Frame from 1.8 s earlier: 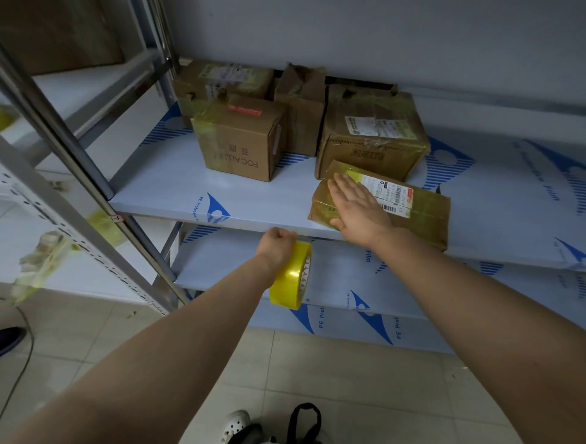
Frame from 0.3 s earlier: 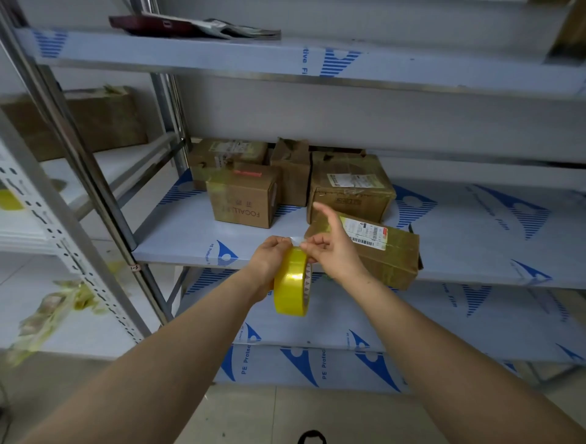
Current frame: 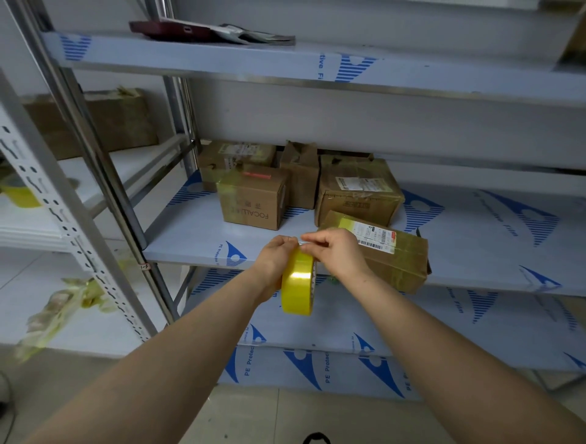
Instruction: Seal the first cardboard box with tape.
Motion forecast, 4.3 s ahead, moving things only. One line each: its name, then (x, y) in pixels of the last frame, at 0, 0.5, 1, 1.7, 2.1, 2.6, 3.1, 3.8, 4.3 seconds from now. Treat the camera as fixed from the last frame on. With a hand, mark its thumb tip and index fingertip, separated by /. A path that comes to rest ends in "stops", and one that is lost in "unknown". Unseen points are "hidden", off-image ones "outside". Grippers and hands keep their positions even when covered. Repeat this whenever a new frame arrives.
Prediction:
yellow tape roll: (299, 281) (265, 285) (222, 254) (214, 235) (242, 238) (325, 284) (396, 335) (398, 325) (411, 327)
left hand: (295, 239)/(300, 244) (268, 244)/(261, 237) (222, 211)/(225, 220) (229, 204)/(226, 205) (251, 201)/(255, 206) (339, 215)/(333, 213) (363, 261)/(381, 237) (345, 264)/(351, 228) (334, 273)/(346, 237)
right hand: (299, 244)/(300, 233) (270, 238)/(276, 243) (225, 219)/(227, 221) (227, 203)/(227, 215) (245, 200)/(269, 195) (323, 246)/(325, 248) (402, 268)/(396, 293) (406, 273)/(402, 290) (423, 266)/(408, 288)

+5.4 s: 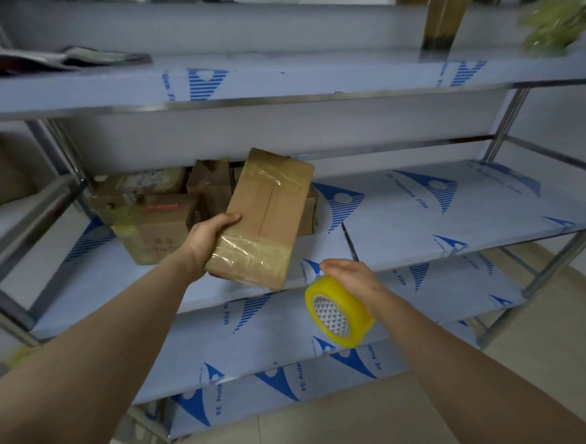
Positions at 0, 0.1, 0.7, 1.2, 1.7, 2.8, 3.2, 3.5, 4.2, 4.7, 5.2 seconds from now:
yellow tape roll: (339, 311) (333, 309) (323, 306) (320, 332) (318, 331) (292, 255) (293, 269) stops
flat cardboard box with white shipping label: (262, 220) (259, 229) (268, 247) (274, 273) (271, 271) (185, 249) (224, 248) (269, 241) (355, 233) (286, 236) (265, 236)
left hand: (240, 217)/(243, 227) (239, 225)/(243, 240) (256, 257)/(242, 222) (272, 302)/(263, 275) (226, 285)/(228, 290) (103, 250)/(128, 247) (160, 240)/(160, 232) (211, 217)/(220, 220) (318, 200)/(328, 213) (320, 197)/(290, 173) (275, 190)/(275, 180)
right hand: (320, 265)/(321, 261) (315, 259)/(316, 261) (309, 243)/(303, 269) (314, 260)/(307, 291) (320, 274)/(304, 295) (273, 277)/(261, 266) (274, 200)/(264, 209) (290, 214)/(312, 208) (401, 218)/(405, 212) (325, 211)/(329, 197) (298, 209)/(306, 192)

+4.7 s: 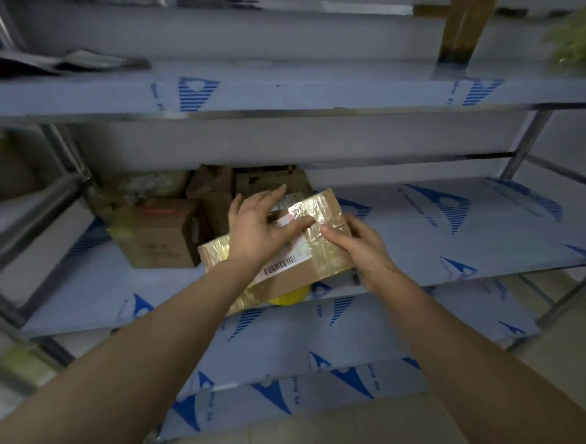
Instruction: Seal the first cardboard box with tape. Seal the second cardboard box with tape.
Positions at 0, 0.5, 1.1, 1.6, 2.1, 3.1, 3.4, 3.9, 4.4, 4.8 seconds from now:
flat cardboard box with white shipping label: (279, 251) (260, 250) (406, 236) (524, 221) (533, 201) (505, 193) (512, 184) (509, 183) (509, 183) hidden
left hand: (313, 216)/(285, 187) (268, 206)/(269, 194) (369, 192)/(357, 210) (498, 195)/(497, 203) (512, 172)/(496, 186) (509, 189)/(478, 194) (512, 187)/(520, 183) (532, 191)/(507, 182) (512, 244)/(481, 232) (424, 312)/(390, 300)
right hand: (319, 230)/(326, 215) (290, 227)/(302, 208) (476, 231)/(464, 237) outside outside (565, 193)/(559, 180) (552, 190)/(540, 187) (537, 191)/(524, 190) (524, 227)/(503, 224) (435, 273)/(417, 273)

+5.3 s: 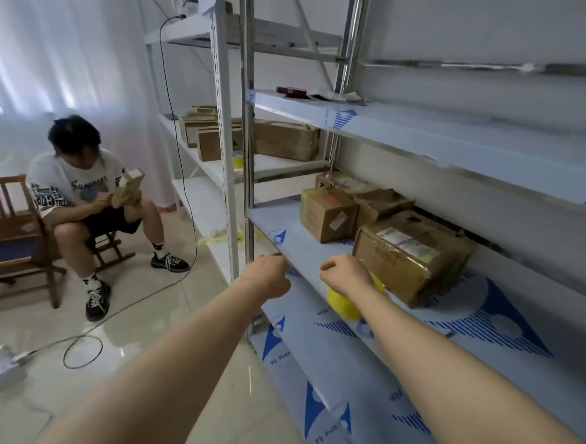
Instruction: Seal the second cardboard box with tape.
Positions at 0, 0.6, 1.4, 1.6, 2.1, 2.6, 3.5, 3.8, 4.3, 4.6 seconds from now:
small Focallure cardboard box with red sticker: (327, 214) (327, 214) (319, 212) (313, 211) (308, 214) (318, 209) (309, 195) (305, 198) (301, 204) (307, 206)
left hand: (281, 277)/(284, 265) (292, 199)/(295, 191) (294, 193)/(307, 187) (283, 191)/(298, 188) (299, 181)/(299, 185) (286, 190)/(305, 184) (284, 182)/(294, 175) (286, 172)/(289, 174) (279, 181)/(288, 176) (282, 188)/(289, 181)
right hand: (327, 273)/(324, 272) (336, 203)/(338, 205) (322, 209)/(346, 210) (315, 216)/(340, 210) (319, 217)/(322, 224) (327, 214)/(321, 224) (303, 195)/(316, 196) (318, 193)/(315, 204) (304, 207)/(312, 202) (308, 208)/(310, 206)

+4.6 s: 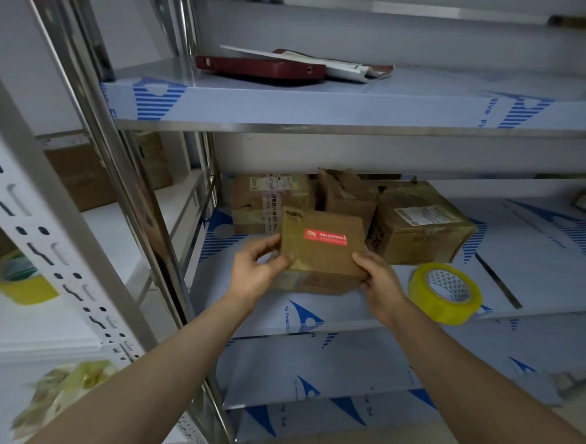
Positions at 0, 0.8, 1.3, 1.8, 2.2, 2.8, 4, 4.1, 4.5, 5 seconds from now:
yellow tape roll: (445, 292) (445, 292) (445, 292) (445, 292) (445, 292) (445, 292) (445, 292) (445, 292) (445, 290) (437, 276)
small Focallure cardboard box with red sticker: (320, 250) (321, 265) (323, 267) (321, 267) (321, 267) (322, 266) (316, 265) (320, 266) (312, 262) (312, 262)
left hand: (291, 256)/(284, 237) (315, 264)/(288, 225) (304, 268)/(278, 232) (282, 234)/(285, 234) (289, 234)/(290, 239) (294, 237)/(292, 240) (295, 239)/(285, 239) (299, 225)/(269, 217) (386, 242)/(380, 215) (395, 241)/(396, 236)
right hand: (352, 254)/(347, 249) (308, 240)/(289, 214) (300, 248)/(281, 232) (305, 248)/(291, 242) (306, 249)/(293, 245) (309, 248)/(299, 248) (317, 248)/(300, 238) (340, 248)/(323, 229) (421, 312)/(435, 278) (439, 313)/(440, 291)

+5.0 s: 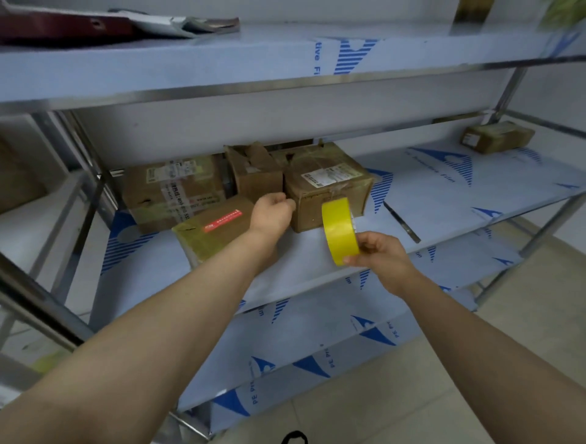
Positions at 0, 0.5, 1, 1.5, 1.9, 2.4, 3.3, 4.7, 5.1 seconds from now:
yellow tape roll: (341, 231) (314, 212) (286, 207) (226, 206) (216, 229) (223, 248) (223, 253) (220, 253) (252, 272)
small Focallure cardboard box with red sticker: (220, 235) (220, 235) (220, 235) (220, 235) (220, 235) (220, 235) (220, 235) (217, 253) (226, 245)
left hand: (291, 206)/(295, 202) (305, 206)/(300, 177) (259, 175)/(262, 175) (205, 189)/(200, 186) (179, 183)/(172, 180) (169, 206)/(167, 200) (177, 217)/(170, 215) (188, 214)/(195, 227) (188, 211)/(190, 225)
right hand: (343, 264)/(344, 245) (308, 231)/(310, 210) (268, 203)/(274, 201) (207, 184)/(217, 196) (196, 195)/(210, 211) (200, 201)/(215, 222) (196, 205)/(219, 219) (193, 207)/(213, 227) (218, 225)/(244, 235)

